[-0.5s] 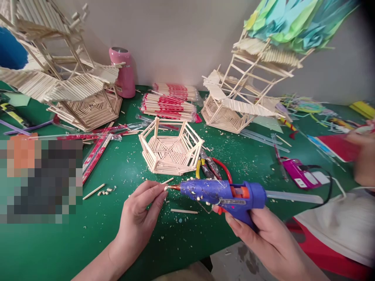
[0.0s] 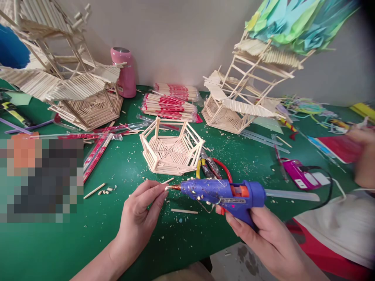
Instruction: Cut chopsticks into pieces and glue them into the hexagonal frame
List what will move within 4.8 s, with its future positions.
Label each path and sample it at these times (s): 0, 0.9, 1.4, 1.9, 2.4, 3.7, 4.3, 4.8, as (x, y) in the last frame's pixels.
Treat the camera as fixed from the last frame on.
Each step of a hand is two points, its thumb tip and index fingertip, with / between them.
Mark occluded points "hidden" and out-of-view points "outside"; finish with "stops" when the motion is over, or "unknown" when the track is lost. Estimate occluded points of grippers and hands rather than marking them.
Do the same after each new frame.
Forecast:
blue hot glue gun: (230, 194) (229, 194) (228, 195) (241, 178) (228, 206) (227, 203) (263, 181) (263, 178)
short chopstick piece: (165, 190) (165, 190) (165, 189) (169, 196) (151, 187) (153, 188) (164, 193) (172, 190)
left hand: (164, 192)/(171, 193) (165, 194)/(171, 196) (165, 194)/(170, 197) (168, 192)/(172, 206) (148, 182)/(150, 181) (153, 184)/(153, 182) (165, 188)/(163, 188) (172, 185)/(171, 188)
right hand: (230, 218)/(220, 207) (228, 218)/(220, 209) (229, 218)/(222, 210) (242, 198)/(227, 194) (230, 228)/(217, 223) (229, 224)/(216, 220) (259, 192)/(256, 189) (217, 184)/(213, 177)

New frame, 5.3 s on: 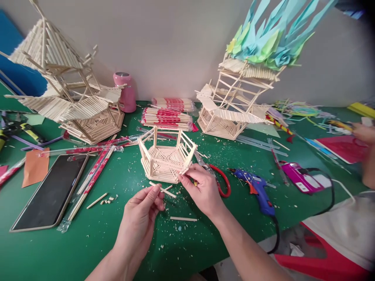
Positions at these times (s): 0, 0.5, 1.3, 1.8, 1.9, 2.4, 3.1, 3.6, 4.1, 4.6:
short chopstick piece: (163, 190) (161, 172) (161, 169) (161, 168) (161, 168) (160, 168) (161, 168) (163, 167) (169, 160) (175, 159)
hexagonal chopstick frame: (167, 156) (166, 152) (166, 150) (166, 150) (166, 150) (166, 150) (166, 150) (167, 149) (168, 146) (170, 147)
left hand: (164, 185)/(162, 188) (159, 165)/(155, 171) (159, 159)/(154, 169) (158, 159)/(153, 168) (159, 158)/(153, 169) (159, 158)/(154, 167) (159, 159)/(155, 169) (162, 158)/(159, 166) (151, 150)/(148, 150) (165, 142)/(165, 148)
right hand: (180, 173)/(176, 177) (176, 159)/(173, 167) (174, 159)/(173, 168) (173, 160)/(173, 171) (173, 161)/(173, 171) (173, 159)/(175, 172) (173, 160)/(174, 173) (176, 158)/(176, 169) (187, 142)/(184, 154) (196, 138)/(191, 145)

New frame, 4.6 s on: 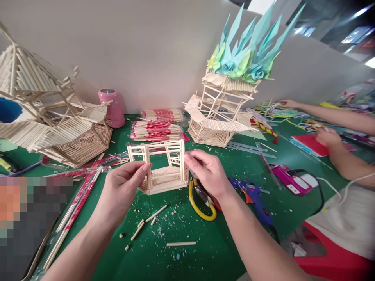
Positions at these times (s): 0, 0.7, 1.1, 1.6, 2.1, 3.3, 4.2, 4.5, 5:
short chopstick piece: (166, 180) (156, 181) (151, 183) hidden hidden hidden (151, 181) hidden hidden
hexagonal chopstick frame: (159, 168) (151, 168) (146, 167) (143, 169) (144, 169) (145, 170) (150, 172) stops
left hand: (153, 164)/(154, 168) (139, 162)/(140, 170) (139, 162)/(137, 172) (138, 161)/(139, 174) (138, 161)/(140, 172) (139, 163)/(141, 173) (132, 165)/(136, 167) (154, 188)/(161, 183) (162, 187)/(161, 193)
right hand: (185, 156)/(182, 163) (196, 155)/(190, 151) (161, 170)/(152, 166) (147, 175)/(148, 179) (151, 174)/(151, 183) (151, 178)/(153, 185) (164, 163)/(169, 175) (163, 163)/(176, 176) (165, 165)/(175, 178)

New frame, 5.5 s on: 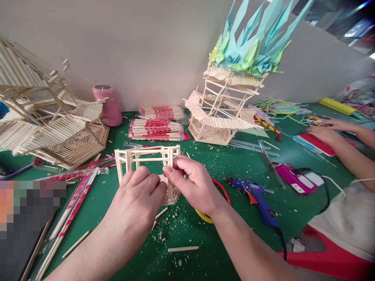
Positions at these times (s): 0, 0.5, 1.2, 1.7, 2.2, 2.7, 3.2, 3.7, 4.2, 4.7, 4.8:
left hand: (161, 190)/(161, 200) (157, 190)/(163, 201) (156, 191)/(163, 202) (155, 190)/(163, 202) (154, 192)/(162, 204) (157, 191)/(162, 199) (158, 192)/(164, 198) (166, 215)/(177, 194) (169, 220)/(179, 196) (164, 219)/(174, 197) (165, 218)/(174, 196)
right hand: (165, 167)/(179, 182) (165, 167)/(178, 182) (165, 168)/(178, 184) (165, 168)/(177, 183) (165, 168)/(177, 183) (164, 168)/(178, 185) (164, 169)/(179, 183) (170, 167)/(178, 183) (170, 170)/(173, 182) (169, 172)/(169, 184) (169, 172)/(169, 184)

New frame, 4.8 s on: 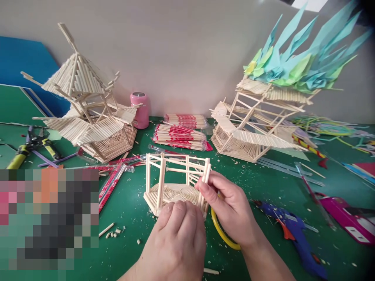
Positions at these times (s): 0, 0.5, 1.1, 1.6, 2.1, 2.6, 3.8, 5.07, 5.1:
short chopstick piece: hidden hidden hidden hidden hidden (192, 198) hidden (183, 188) (183, 187)
hexagonal chopstick frame: (177, 184) (176, 184) (181, 184) (181, 183) (184, 185) (184, 186) (182, 176) stops
left hand: (196, 230)/(201, 209) (196, 226)/(201, 214) (186, 218)/(196, 206) (183, 214)/(193, 205) (178, 217)/(187, 202) (179, 207)/(173, 203) (192, 197)/(194, 196) (166, 179)/(162, 179) (168, 178)/(164, 179)
right hand: (199, 183)/(198, 195) (200, 184)/(198, 195) (200, 183)/(205, 199) (200, 184)/(210, 204) (205, 183)/(211, 200) (213, 181)/(209, 193) (206, 179)/(205, 194) (203, 169)/(206, 186) (202, 168)/(206, 186)

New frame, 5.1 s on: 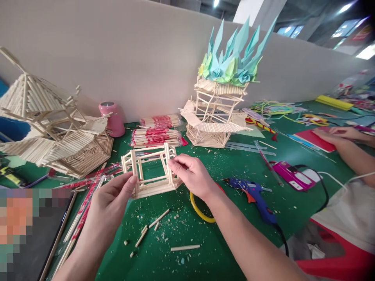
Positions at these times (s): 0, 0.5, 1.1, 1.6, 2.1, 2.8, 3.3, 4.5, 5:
short chopstick piece: (154, 181) (138, 184) (153, 186) hidden hidden (153, 187) (149, 185) hidden hidden
left hand: (138, 176)/(138, 179) (124, 176)/(125, 174) (141, 178)/(141, 188) (143, 177)/(143, 192) (143, 178)/(143, 192) (138, 177)/(138, 192) (134, 174)/(134, 184) (151, 185)/(156, 193) (152, 186)/(154, 194)
right hand: (167, 161)/(174, 175) (198, 167)/(193, 170) (170, 189)/(160, 186) (152, 185)/(154, 192) (149, 186)/(153, 192) (173, 167)/(170, 160) (163, 170)/(163, 178) (158, 167)/(165, 183) (158, 168)/(165, 184)

